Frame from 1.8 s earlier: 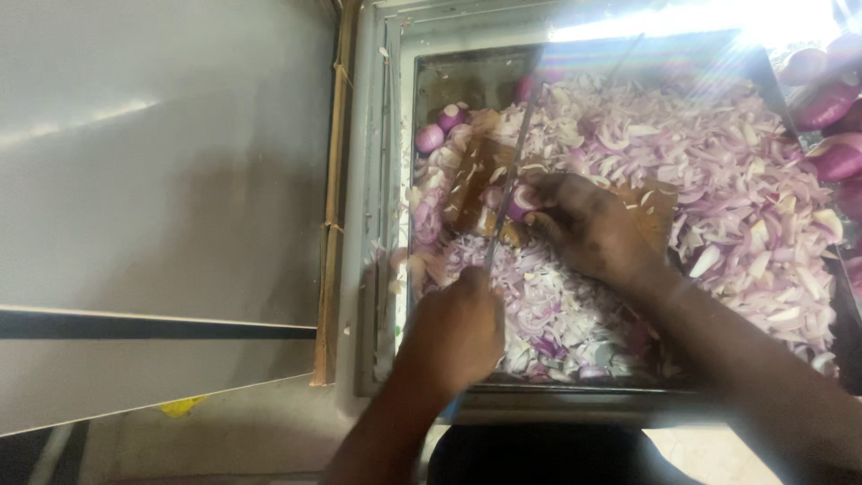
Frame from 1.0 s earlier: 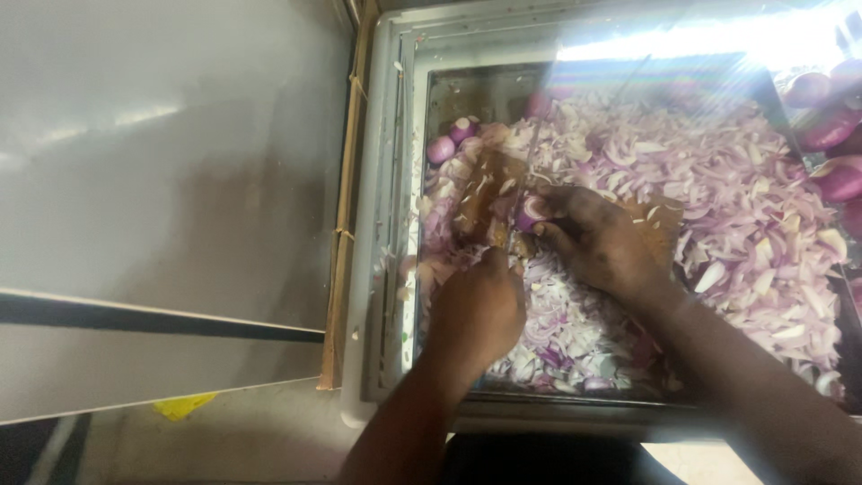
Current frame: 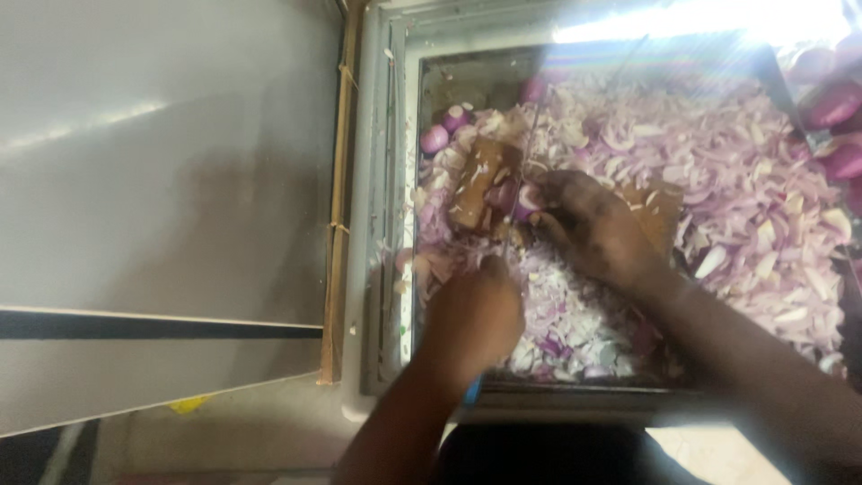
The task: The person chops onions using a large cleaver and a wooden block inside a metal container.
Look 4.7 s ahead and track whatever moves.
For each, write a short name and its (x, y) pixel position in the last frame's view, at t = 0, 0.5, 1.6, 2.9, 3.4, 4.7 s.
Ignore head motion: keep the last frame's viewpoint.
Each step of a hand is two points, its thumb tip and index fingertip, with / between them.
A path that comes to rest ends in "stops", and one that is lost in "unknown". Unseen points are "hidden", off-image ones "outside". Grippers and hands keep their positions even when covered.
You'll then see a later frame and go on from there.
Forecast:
large cleaver with blue handle: (519, 191) (526, 179) (523, 200) (535, 192) (534, 187) (531, 167)
left hand: (506, 288)/(489, 275) (514, 279)/(501, 273) (505, 310)/(491, 293) (512, 294)/(499, 281) (513, 296)/(502, 286) (523, 262)/(507, 260)
right hand: (537, 219)/(536, 194) (538, 218)/(536, 189) (534, 214)/(542, 197) (541, 208)/(545, 191) (544, 205)/(544, 187) (542, 206)/(548, 179)

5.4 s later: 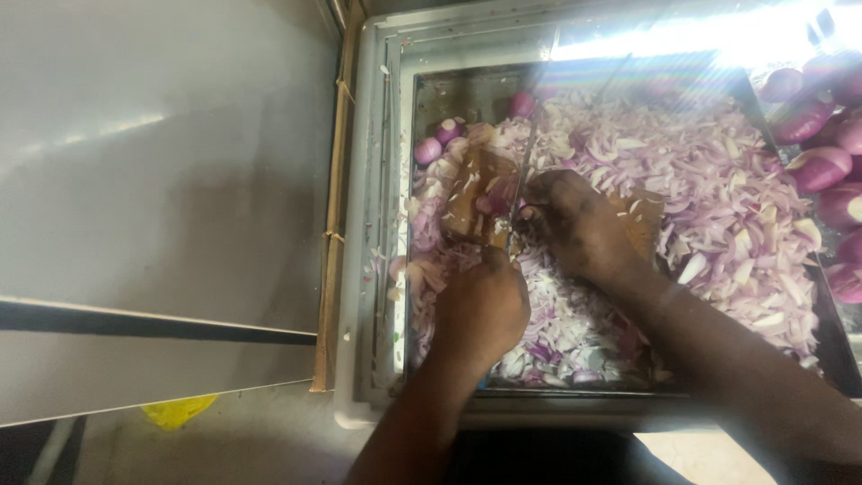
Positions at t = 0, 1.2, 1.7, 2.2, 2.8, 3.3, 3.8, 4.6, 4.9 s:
large cleaver with blue handle: (520, 186) (514, 188) (512, 205) (473, 202) (477, 204) (482, 187) (480, 200) (502, 189) (501, 199)
left hand: (513, 276)/(498, 267) (512, 272)/(490, 245) (502, 306)/(491, 299) (482, 294)/(467, 301) (487, 288)/(473, 294) (483, 275)/(468, 263) (471, 279)/(457, 268) (492, 269)/(483, 260) (492, 293)/(480, 281)
right hand: (530, 214)/(532, 196) (529, 212)/(535, 190) (528, 207)/(529, 191) (503, 223)/(477, 201) (512, 209)/(489, 172) (510, 216)/(500, 177) (508, 211)/(502, 182) (515, 218)/(518, 179) (513, 217)/(514, 181)

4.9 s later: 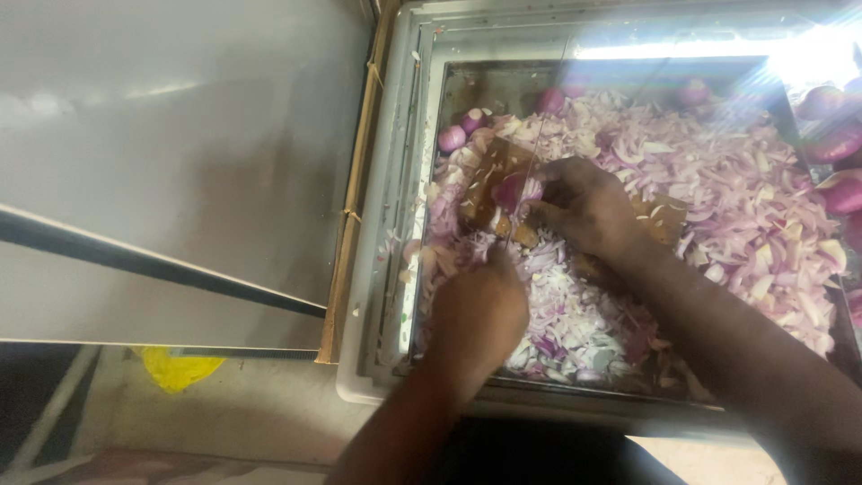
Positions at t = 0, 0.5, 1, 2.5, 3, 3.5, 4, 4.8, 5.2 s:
large cleaver with blue handle: (524, 191) (524, 185) (478, 203) (521, 243) (514, 259) (491, 266) (467, 261) (424, 238) (459, 271)
peeled red onion: (519, 193) (504, 182) (519, 178) (530, 192) (531, 194) (526, 203) (517, 208) (529, 205) (530, 192)
left hand: (505, 283)/(493, 271) (510, 268)/(501, 258) (488, 285)/(472, 287) (488, 342)/(479, 336) (474, 367)/(468, 352) (447, 381)/(433, 387) (429, 370)/(421, 372) (433, 354)/(428, 357) (476, 380)/(462, 335)
right hand: (533, 211)/(538, 176) (535, 211)/(537, 187) (508, 193)/(505, 170) (558, 192)/(573, 167) (552, 205)/(559, 189) (588, 266)/(583, 238) (508, 206)/(510, 201) (514, 180)/(508, 172) (539, 211)/(534, 187)

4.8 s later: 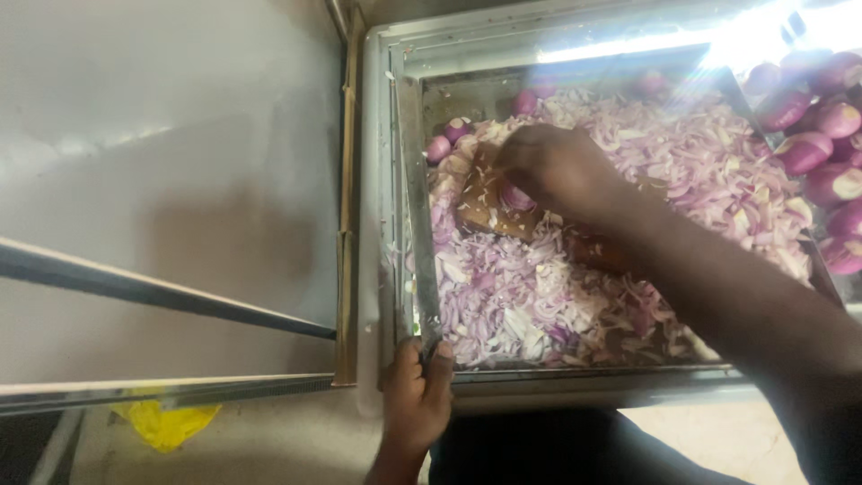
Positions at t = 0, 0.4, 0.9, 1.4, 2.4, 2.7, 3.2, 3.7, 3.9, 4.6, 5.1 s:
large cleaver with blue handle: (422, 238) (459, 266) (482, 201) (488, 198) (498, 187) (502, 179) (514, 175) (515, 184) (517, 179) (513, 183) (508, 184)
peeled red onion: (516, 193) (515, 181) (508, 187) (504, 192) (504, 190) (503, 186) (516, 182) (509, 187) (506, 179) (532, 207) (530, 178)
left hand: (447, 348)/(443, 353) (493, 366)/(470, 327) (488, 291)/(466, 230) (494, 261)/(481, 233) (502, 246)/(484, 230) (497, 238)/(485, 232) (511, 245)/(493, 230) (517, 249)/(495, 224) (514, 250)/(495, 226) (508, 245)/(490, 229) (506, 240)/(488, 216)
right hand: (499, 170)/(492, 164) (526, 196)/(518, 175) (526, 195)/(515, 186) (528, 208)/(511, 193) (524, 199)/(518, 187) (529, 197)/(520, 187) (540, 205)/(525, 183) (536, 204)/(524, 186) (533, 204)/(525, 182) (591, 239)/(591, 196) (536, 189)/(525, 168)

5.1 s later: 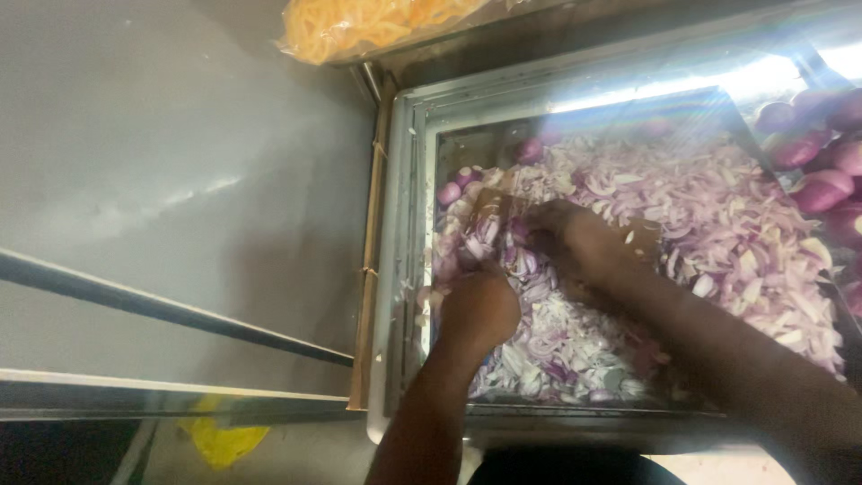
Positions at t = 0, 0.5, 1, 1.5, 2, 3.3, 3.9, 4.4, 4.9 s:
large cleaver with blue handle: (502, 236) (500, 232) (504, 228) (512, 224) (506, 226) (509, 235) (520, 236) (520, 244) (502, 216)
left hand: (499, 289)/(485, 265) (496, 284)/(485, 268) (501, 281)/(487, 258) (505, 282)/(491, 261) (502, 287)/(482, 254) (507, 295)/(494, 279) (516, 289)/(505, 252) (523, 306)/(512, 293) (507, 285)/(501, 275)
right hand: (525, 243)/(514, 222) (535, 247)/(522, 225) (533, 248)/(519, 230) (535, 250)/(527, 235) (537, 246)/(531, 233) (538, 259)/(533, 246) (544, 260)/(536, 253) (544, 244)/(541, 235) (522, 233)/(517, 223)

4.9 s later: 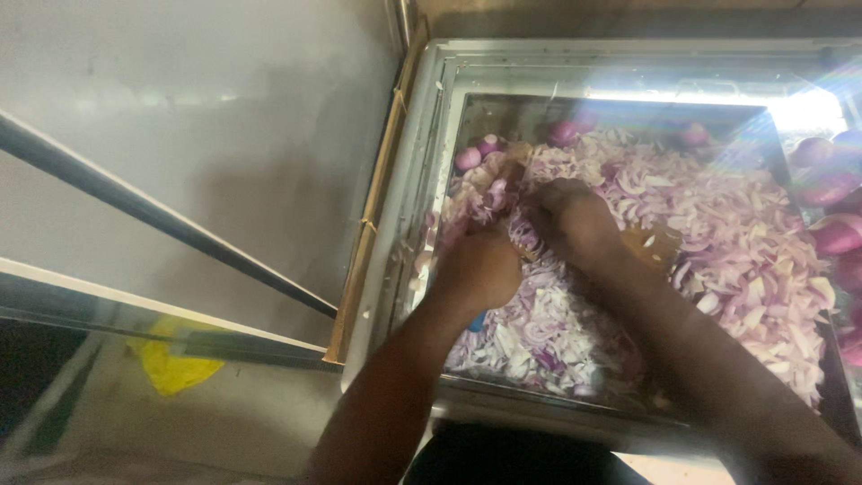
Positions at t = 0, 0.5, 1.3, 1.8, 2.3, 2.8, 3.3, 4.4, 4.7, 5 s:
large cleaver with blue handle: (515, 191) (513, 196) (535, 211) (530, 207) (526, 211) (501, 224) (525, 224) (422, 233) (459, 236) (541, 223)
left hand: (506, 263)/(500, 252) (496, 255)/(487, 237) (515, 266)/(505, 241) (516, 265)/(510, 241) (513, 276)/(502, 260) (492, 291)/(482, 256) (509, 296)/(496, 280) (458, 337)/(443, 330) (479, 330)/(460, 314) (520, 307)/(507, 296)
right hand: (531, 213)/(529, 202) (537, 219)/(528, 208) (544, 223)/(548, 216) (543, 218)/(557, 212) (548, 222)/(554, 217) (571, 251)/(561, 223) (546, 234)/(549, 223) (533, 205)/(527, 185) (559, 220)/(553, 199) (572, 230)/(574, 220)

